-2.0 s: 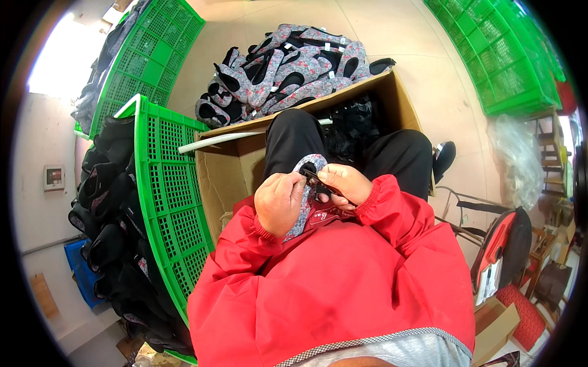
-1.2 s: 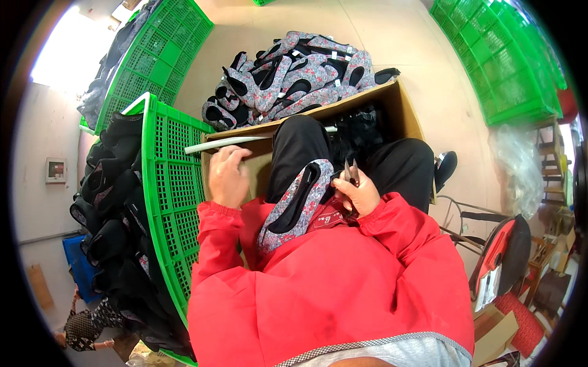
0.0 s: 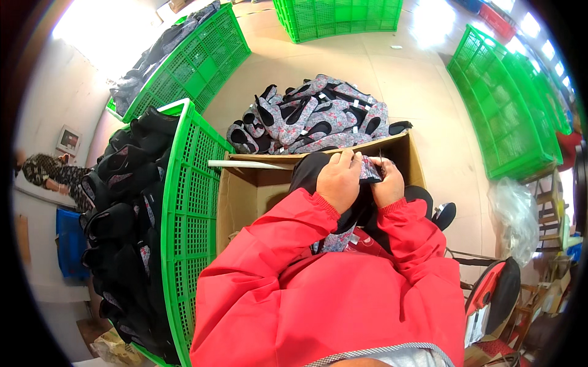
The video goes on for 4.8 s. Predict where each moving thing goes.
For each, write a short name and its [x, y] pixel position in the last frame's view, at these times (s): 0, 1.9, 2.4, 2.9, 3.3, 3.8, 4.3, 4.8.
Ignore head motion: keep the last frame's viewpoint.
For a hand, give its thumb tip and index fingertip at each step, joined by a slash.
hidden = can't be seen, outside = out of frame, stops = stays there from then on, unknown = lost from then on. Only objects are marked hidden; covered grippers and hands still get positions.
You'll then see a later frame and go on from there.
black fabric shoe upper with floral lining: [349, 204] [354, 212] [328, 204] [327, 209] [320, 209] [326, 205] [321, 212] [320, 213]
small black thread snips: [381, 161] hidden [356, 201] [352, 202] [353, 203] [350, 207] [350, 211] [349, 213]
left hand: [351, 173]/[359, 151] [364, 224]/[371, 193] [339, 189]/[334, 185] [338, 187]/[334, 178] [307, 188]/[304, 180] [319, 207]/[313, 197] [302, 213]/[297, 212] [301, 216]/[294, 216]
right hand: [372, 172]/[371, 160] [341, 195]/[335, 191] [344, 205]/[339, 200] [335, 211]/[340, 206] [334, 211]/[344, 207] [333, 216]/[339, 210] [331, 220]/[340, 216] [331, 220]/[342, 219]

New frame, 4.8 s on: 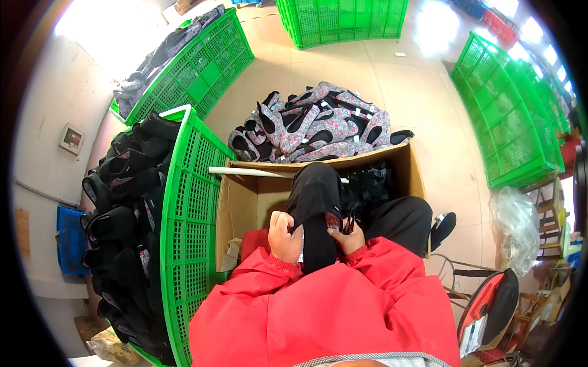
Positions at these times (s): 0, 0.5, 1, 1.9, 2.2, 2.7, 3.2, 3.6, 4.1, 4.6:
black fabric shoe upper with floral lining: [318, 223] [318, 222] [324, 219] [308, 195] [309, 195] [364, 198] [348, 221] [337, 223] [330, 218] [317, 214]
small black thread snips: [346, 223] [348, 224] [351, 221] [353, 221] [354, 227] hidden hidden hidden [329, 206] [324, 189]
left hand: [298, 226]/[291, 226] [305, 223]/[295, 222] [322, 229]/[318, 229] [308, 206]/[307, 204] [311, 203]/[309, 197] [351, 187]/[356, 185] [341, 216]/[343, 223] [322, 219]/[323, 220] [312, 216]/[308, 217] [308, 219]/[307, 218]
right hand: [329, 230]/[339, 228] [330, 229]/[340, 228] [334, 227]/[340, 223] [343, 224]/[343, 215] [339, 237]/[343, 216] [374, 226]/[384, 207] [356, 234]/[362, 222] [333, 236]/[338, 225] [321, 220]/[326, 215] [308, 200]/[316, 200]

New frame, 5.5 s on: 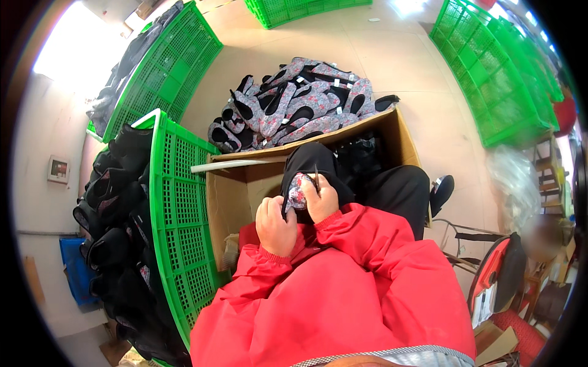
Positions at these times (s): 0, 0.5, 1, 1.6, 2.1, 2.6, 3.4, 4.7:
black fabric shoe upper with floral lining: [300, 191] [299, 195] [297, 197] [309, 205] [301, 202] [295, 196] [295, 205] [300, 220]
small black thread snips: [317, 179] [320, 191] [314, 195] [329, 192] [312, 192] [305, 191] [340, 199] [343, 191]
left hand: [287, 208]/[282, 202] [281, 202]/[279, 198] [299, 204]/[292, 191] [310, 217]/[306, 199] [288, 177]/[285, 177] [279, 172]/[278, 165] [260, 178]/[264, 159] [310, 244]/[280, 214]
right hand: [303, 182]/[304, 180] [299, 203]/[308, 182] [301, 208]/[303, 185] [324, 200]/[332, 192] [311, 204]/[314, 196] [302, 203]/[308, 197] [324, 219]/[332, 212] [330, 195]/[329, 190]

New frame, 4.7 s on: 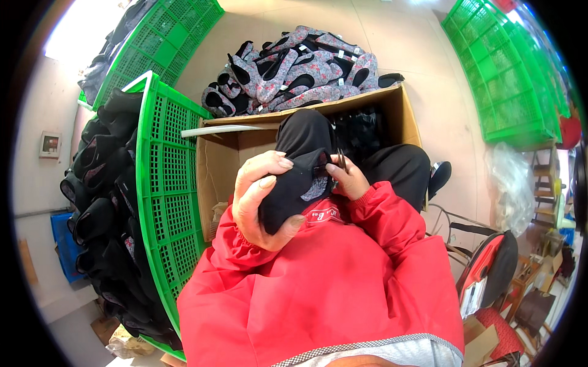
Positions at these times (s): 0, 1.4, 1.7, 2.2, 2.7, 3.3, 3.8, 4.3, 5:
black fabric shoe upper with floral lining: [294, 190] [307, 181] [308, 180] [313, 174] [311, 167] [323, 161] [313, 162] [322, 162] [312, 164]
small black thread snips: [341, 162] [350, 162] [344, 163] [358, 156] [348, 161] [365, 154] [354, 159] [359, 155] [350, 164]
left hand: [306, 216]/[275, 179] [320, 196]/[312, 159] [323, 194]/[317, 157] [321, 186]/[316, 147] [329, 172]/[328, 127] [333, 166]/[332, 116] [328, 165]/[326, 118] stops
right hand: [327, 165]/[326, 161] [337, 159]/[335, 166] [333, 162]/[334, 168] [344, 155]/[341, 160] [334, 160]/[337, 162] [349, 152]/[347, 155] [338, 163]/[338, 157] [344, 158]/[345, 159] [337, 160]/[338, 163]

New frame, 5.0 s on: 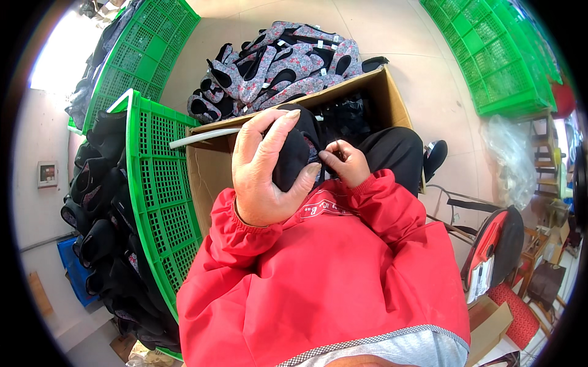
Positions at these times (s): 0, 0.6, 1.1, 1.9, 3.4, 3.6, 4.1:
black fabric shoe upper with floral lining: [296, 160] [279, 161] [276, 154] [290, 161] [93, 135] [100, 156] [103, 145]
small black thread snips: [338, 155] [347, 146] [344, 145] [354, 145] [360, 153] stops
left hand: [309, 164]/[297, 115] [274, 161]/[249, 119] [214, 139]/[210, 137] [245, 151]/[247, 139] [118, 165]/[123, 155] [107, 170]/[111, 170] [111, 166]/[98, 166]
right hand: [325, 153]/[326, 155] [335, 146]/[332, 153] [334, 146]/[325, 143] [353, 141]/[333, 145] [368, 136]/[360, 140] [363, 137]/[356, 141] [360, 140]/[356, 143]

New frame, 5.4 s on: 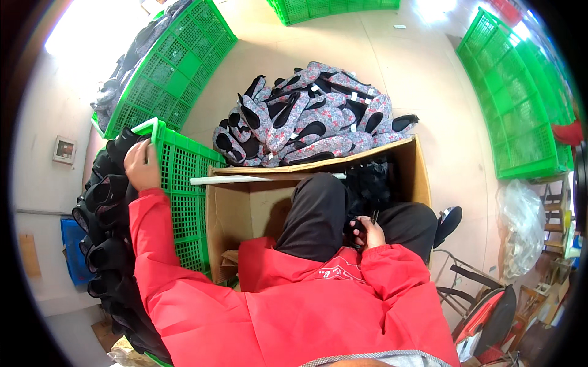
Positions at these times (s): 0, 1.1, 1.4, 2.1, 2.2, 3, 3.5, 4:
small black thread snips: [373, 219] [370, 218] [373, 218] [371, 230] [363, 232] [373, 238] [400, 231] [358, 252]
black fabric shoe upper with floral lining: hidden [295, 125] [295, 166] [306, 258] [305, 269] [315, 275] stops
left hand: [154, 146]/[151, 141] [290, 127]/[287, 119] [268, 180]/[267, 169] [240, 256]/[241, 239] [257, 262]/[260, 244] [342, 254]/[341, 244] [344, 239]/[342, 238] [347, 232]/[345, 234]
right hand: [364, 217]/[361, 218] [359, 219]/[355, 219] [364, 218]/[360, 211] [359, 238]/[351, 226] [353, 241]/[343, 230] [357, 241]/[353, 236] [392, 231]/[378, 223] [361, 250]/[359, 253]

